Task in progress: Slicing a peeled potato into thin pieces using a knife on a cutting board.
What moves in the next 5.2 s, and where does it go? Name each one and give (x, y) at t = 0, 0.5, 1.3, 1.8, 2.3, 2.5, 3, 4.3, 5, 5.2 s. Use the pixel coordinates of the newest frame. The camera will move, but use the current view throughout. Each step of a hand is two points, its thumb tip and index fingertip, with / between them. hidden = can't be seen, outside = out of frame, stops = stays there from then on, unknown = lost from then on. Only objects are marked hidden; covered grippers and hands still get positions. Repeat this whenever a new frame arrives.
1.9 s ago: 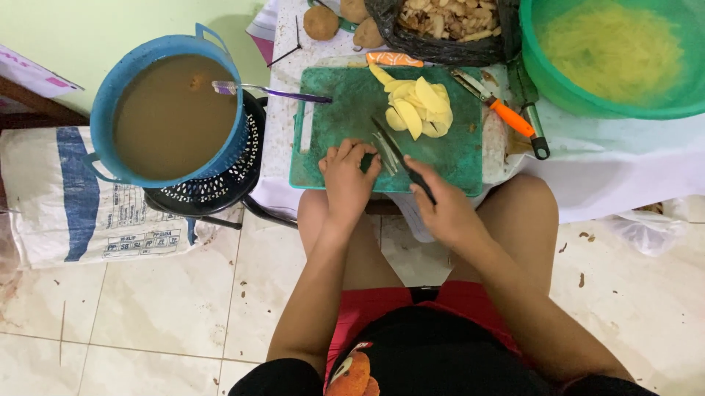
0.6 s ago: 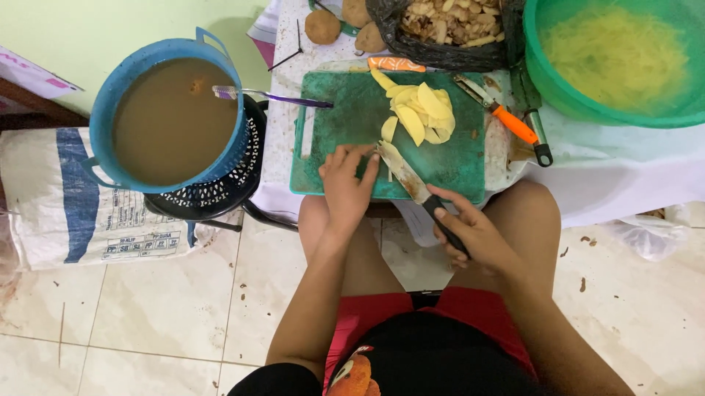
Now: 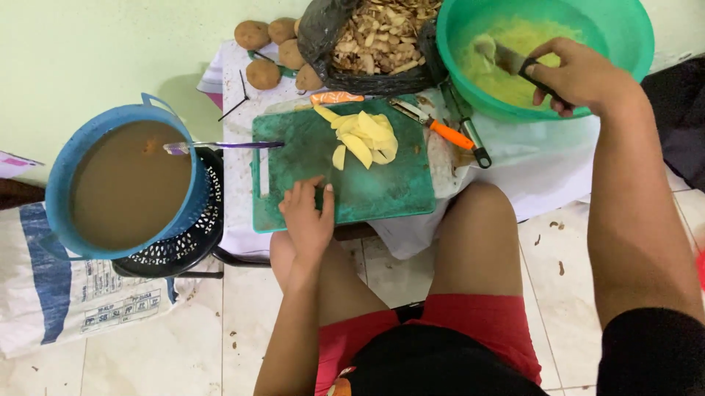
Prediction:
black-handled kitchen knife: (522, 67) (556, 47) (391, 155) (402, 172) (377, 202) (373, 204) (368, 208) (373, 215) (376, 220) (379, 220)
small potato slice: (339, 157) (339, 157) (329, 153) (330, 156) (331, 175) (327, 187) (332, 189) stops
left hand: (329, 190)/(322, 179) (328, 189)/(321, 179) (337, 157)/(327, 148) (332, 162)/(326, 152) (330, 168)/(323, 163) (322, 185)/(316, 178) (339, 204)/(337, 191) (343, 200)/(335, 189) stops
right hand: (537, 72)/(531, 67) (561, 73)/(567, 45) (411, 175)/(405, 154) (418, 195)/(417, 177) (395, 222)/(389, 203) (389, 225)/(381, 201) (386, 228)/(376, 207) (391, 239)/(378, 214) (394, 244)/(380, 219) (397, 241)/(383, 218)

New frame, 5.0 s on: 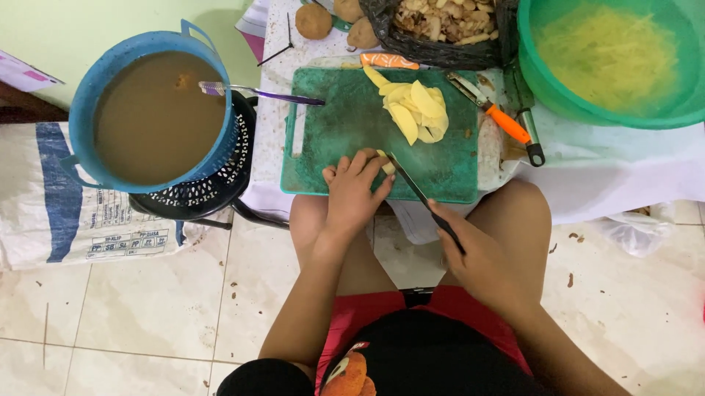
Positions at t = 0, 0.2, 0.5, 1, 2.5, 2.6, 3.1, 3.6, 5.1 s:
black-handled kitchen knife: (427, 204) (431, 204) (421, 196) (403, 174) (431, 204) (425, 200) (403, 181) (414, 193) (411, 194)
right hand: (443, 233)/(431, 203) (448, 231)/(436, 203) (437, 223)/(425, 195) (417, 203)/(407, 174) (449, 232)/(436, 206) (439, 223)/(426, 198) (416, 208)/(407, 183) (429, 220)/(417, 190) (425, 221)/(415, 194)

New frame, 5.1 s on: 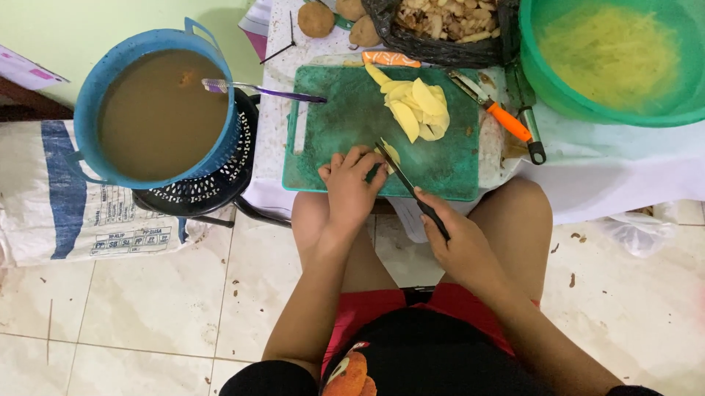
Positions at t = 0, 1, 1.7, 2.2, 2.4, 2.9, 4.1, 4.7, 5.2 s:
black-handled kitchen knife: (413, 191) (414, 195) (424, 209) (414, 196) (409, 193) (421, 209) (432, 211) (424, 199) (588, 89)
small potato slice: (388, 156) (388, 157) (388, 157) (389, 156) (389, 156) (389, 155) (388, 154) (388, 156) (566, 16)
left hand: (386, 163)/(383, 164) (385, 161)/(384, 164) (387, 162)/(385, 166) (384, 161)/(383, 164) (383, 161)/(383, 164) (383, 160)/(383, 163) (381, 160)/(381, 163) (381, 159)/(381, 162) (378, 165)/(372, 151)
right hand: (427, 218)/(417, 191) (429, 221)/(417, 192) (445, 243)/(435, 216) (429, 221)/(417, 190) (423, 220)/(415, 191) (440, 242)/(429, 212) (453, 241)/(441, 212) (435, 216)/(427, 195) (605, 120)/(612, 92)

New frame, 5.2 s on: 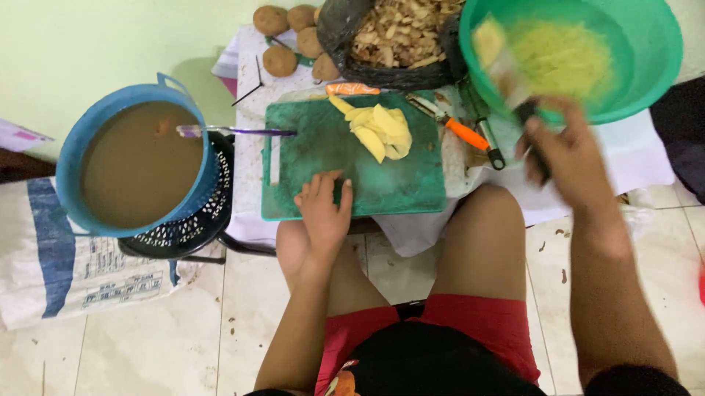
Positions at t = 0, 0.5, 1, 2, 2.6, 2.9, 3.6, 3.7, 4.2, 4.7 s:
black-handled kitchen knife: (518, 100) (563, 62) (562, 50) (505, 103) (429, 164) (392, 191) (386, 201) (382, 200) (379, 196) (374, 194)
long half-moon potato slice: (370, 143) (370, 143) (372, 141) (356, 143) (361, 165) (342, 174) (351, 179) stops
left hand: (347, 186)/(340, 173) (357, 180)/(347, 171) (382, 158)/(371, 141) (355, 155)/(357, 145) (344, 156)/(347, 161) (321, 159)/(323, 165) (354, 195)/(353, 182) (354, 196)/(351, 181) (362, 193)/(356, 175) (360, 190)/(356, 176)
right hand: (535, 125)/(538, 100) (570, 77)/(582, 62) (570, 81)/(581, 53) (513, 141)/(524, 114) (446, 189)/(444, 166) (404, 212)/(392, 190) (398, 221)/(389, 194) (394, 219)/(385, 192) (393, 219)/(381, 190) (390, 219)/(378, 191)

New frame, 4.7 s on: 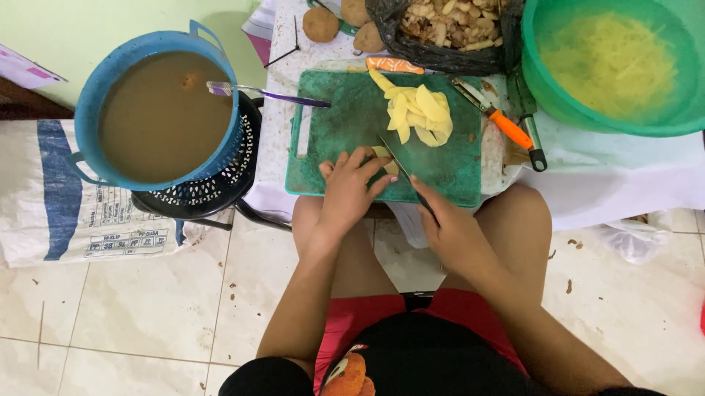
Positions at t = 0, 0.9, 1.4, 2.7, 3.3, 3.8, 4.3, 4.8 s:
black-handled kitchen knife: (410, 181) (415, 186) (434, 206) (422, 191) (400, 174) (435, 214) (419, 193) (397, 168)
right hand: (425, 210)/(415, 179) (430, 209)/(418, 178) (450, 233)/(439, 205) (437, 218)/(425, 186) (416, 207)/(405, 178) (453, 253)/(442, 216) (435, 223)/(421, 189) (413, 201)/(402, 172)

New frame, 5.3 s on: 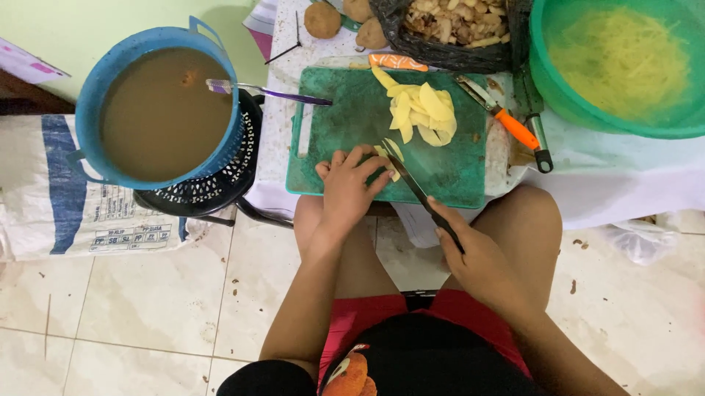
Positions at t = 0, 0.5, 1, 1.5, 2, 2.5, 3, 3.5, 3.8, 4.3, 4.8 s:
black-handled kitchen knife: (424, 200) (413, 189) (421, 199) (416, 191) (416, 193) (412, 192) (413, 191) (400, 179) (417, 199) (410, 189) (410, 192)
right hand: (447, 234)/(433, 201) (428, 221)/(417, 189) (442, 234)/(428, 200) (433, 219)/(419, 185) (433, 224)/(421, 191) (430, 227)/(419, 192) (427, 223)/(416, 189) (416, 211)/(406, 180) (437, 232)/(425, 199) (425, 218)/(412, 186) (430, 228)/(417, 195)

